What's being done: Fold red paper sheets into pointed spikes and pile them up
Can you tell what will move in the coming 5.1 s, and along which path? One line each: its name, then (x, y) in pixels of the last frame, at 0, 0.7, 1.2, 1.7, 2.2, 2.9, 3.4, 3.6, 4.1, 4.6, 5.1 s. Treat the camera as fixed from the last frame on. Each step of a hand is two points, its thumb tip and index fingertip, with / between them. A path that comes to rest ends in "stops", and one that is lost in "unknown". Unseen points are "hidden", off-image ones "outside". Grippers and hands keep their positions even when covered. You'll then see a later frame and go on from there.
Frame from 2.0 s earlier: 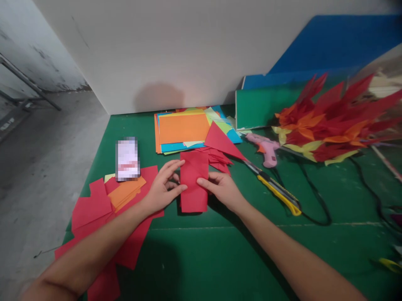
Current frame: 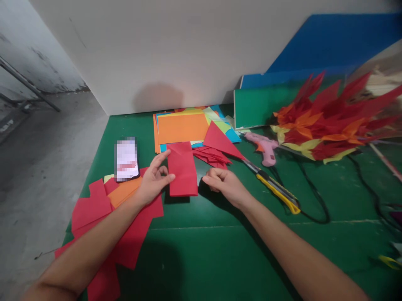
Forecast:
red paper sheet: (182, 169) (187, 177) (186, 181) (186, 181) (187, 182) (186, 187) (185, 186) (185, 178) (186, 172) (185, 178) (187, 185)
left hand: (178, 176)/(173, 153) (180, 182)/(180, 159) (178, 183)/(179, 163) (178, 183)/(179, 163) (178, 184)/(181, 163) (177, 191)/(186, 175) (177, 191)/(183, 171) (180, 184)/(181, 163) (174, 176)/(185, 174) (184, 179)/(175, 182) (187, 186)/(183, 167)
right hand: (201, 178)/(219, 184) (203, 176)/(195, 176) (194, 184)/(186, 174) (195, 208)/(187, 172) (194, 175)/(190, 167) (192, 179)/(192, 177) (194, 177)/(192, 156) (201, 175)/(191, 161) (198, 175)/(199, 183) (196, 178)/(201, 182) (196, 178)/(196, 176)

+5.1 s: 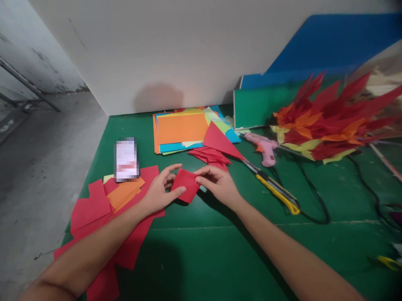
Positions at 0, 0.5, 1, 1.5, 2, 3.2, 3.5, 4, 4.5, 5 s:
red paper sheet: (186, 186) (187, 192) (187, 196) (187, 198) (186, 190) (188, 190) (185, 189) (185, 189) (183, 184) (188, 187)
left hand: (187, 186)/(182, 167) (182, 181)/(185, 185) (182, 181)/(186, 184) (181, 182)/(187, 183) (179, 179)/(184, 184) (179, 180)/(184, 180) (178, 178)/(182, 179) (179, 178)/(184, 179) (174, 171)/(175, 172) (179, 176)/(185, 178)
right hand: (195, 178)/(195, 176) (194, 179)/(192, 181) (192, 181)/(192, 185) (191, 182)/(192, 185) (189, 184)/(195, 189) (192, 181)/(194, 186) (193, 182)/(194, 184) (193, 183)/(195, 184) (197, 175)/(199, 177) (197, 176)/(197, 177)

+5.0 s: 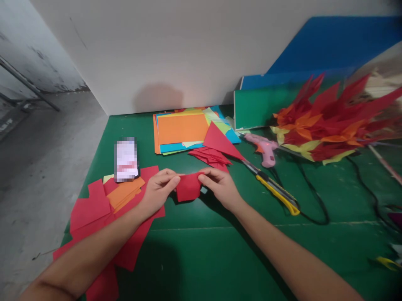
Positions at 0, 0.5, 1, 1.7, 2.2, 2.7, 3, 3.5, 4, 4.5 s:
red paper sheet: (188, 187) (189, 189) (189, 187) (188, 192) (189, 201) (181, 191) (203, 163) (202, 160) (193, 170) (194, 174)
left hand: (179, 176)/(185, 178) (178, 176)/(184, 178) (177, 174)/(182, 178) (181, 178)/(180, 177) (187, 189)/(181, 193) (179, 177)/(174, 186) (183, 182)/(187, 181) (191, 198)/(197, 200) (181, 185)/(180, 183) (100, 157)/(93, 151)
right hand: (197, 176)/(197, 178) (198, 175)/(197, 178) (191, 180)/(199, 189) (191, 182)/(197, 190) (192, 182)/(192, 188) (191, 183)/(197, 190) (216, 163)/(217, 170) (216, 161)/(216, 169) (206, 167)/(207, 171) (206, 167)/(203, 167)

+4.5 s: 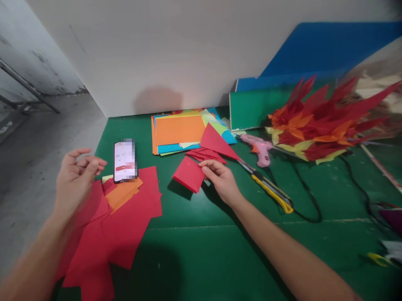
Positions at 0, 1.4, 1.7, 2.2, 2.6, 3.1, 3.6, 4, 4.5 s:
red paper sheet: (190, 174) (185, 172) (184, 172) (196, 178) (187, 185) (190, 194) (190, 197) stops
left hand: (99, 157)/(92, 152) (180, 176)/(181, 170) (187, 184)/(185, 165) (175, 175)/(177, 161) (166, 169)/(167, 156) (191, 209)/(194, 189) (190, 210)/(187, 184) (186, 197)/(185, 184) (186, 195)/(188, 177)
right hand: (202, 167)/(200, 167) (196, 176)/(190, 164) (186, 196)/(190, 163) (208, 170)/(197, 170) (196, 178)/(195, 167) (197, 175)/(195, 163) (195, 183)/(188, 183) (194, 188)/(187, 187) (194, 191)/(187, 188)

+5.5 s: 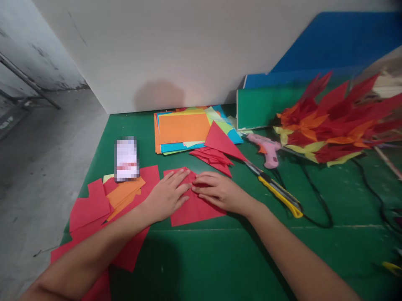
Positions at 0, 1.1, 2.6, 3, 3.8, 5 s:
left hand: (188, 196)/(190, 186) (188, 195)/(191, 186) (189, 195)/(192, 187) (188, 193)/(190, 186) (181, 181)/(173, 160) (185, 191)/(191, 189)
right hand: (200, 194)/(190, 192) (200, 192)/(192, 191) (205, 182)/(201, 182) (203, 178)/(188, 168) (195, 181)/(193, 170) (195, 184)/(192, 174)

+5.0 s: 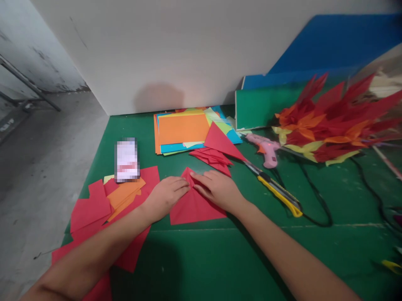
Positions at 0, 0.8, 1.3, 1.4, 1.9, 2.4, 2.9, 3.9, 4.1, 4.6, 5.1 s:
left hand: (185, 191)/(191, 189) (187, 192)/(193, 191) (184, 197)/(192, 190) (184, 199)/(192, 190) (182, 204)/(193, 191) (182, 202)/(189, 191) (183, 199)/(187, 193) (186, 199)/(189, 192) stops

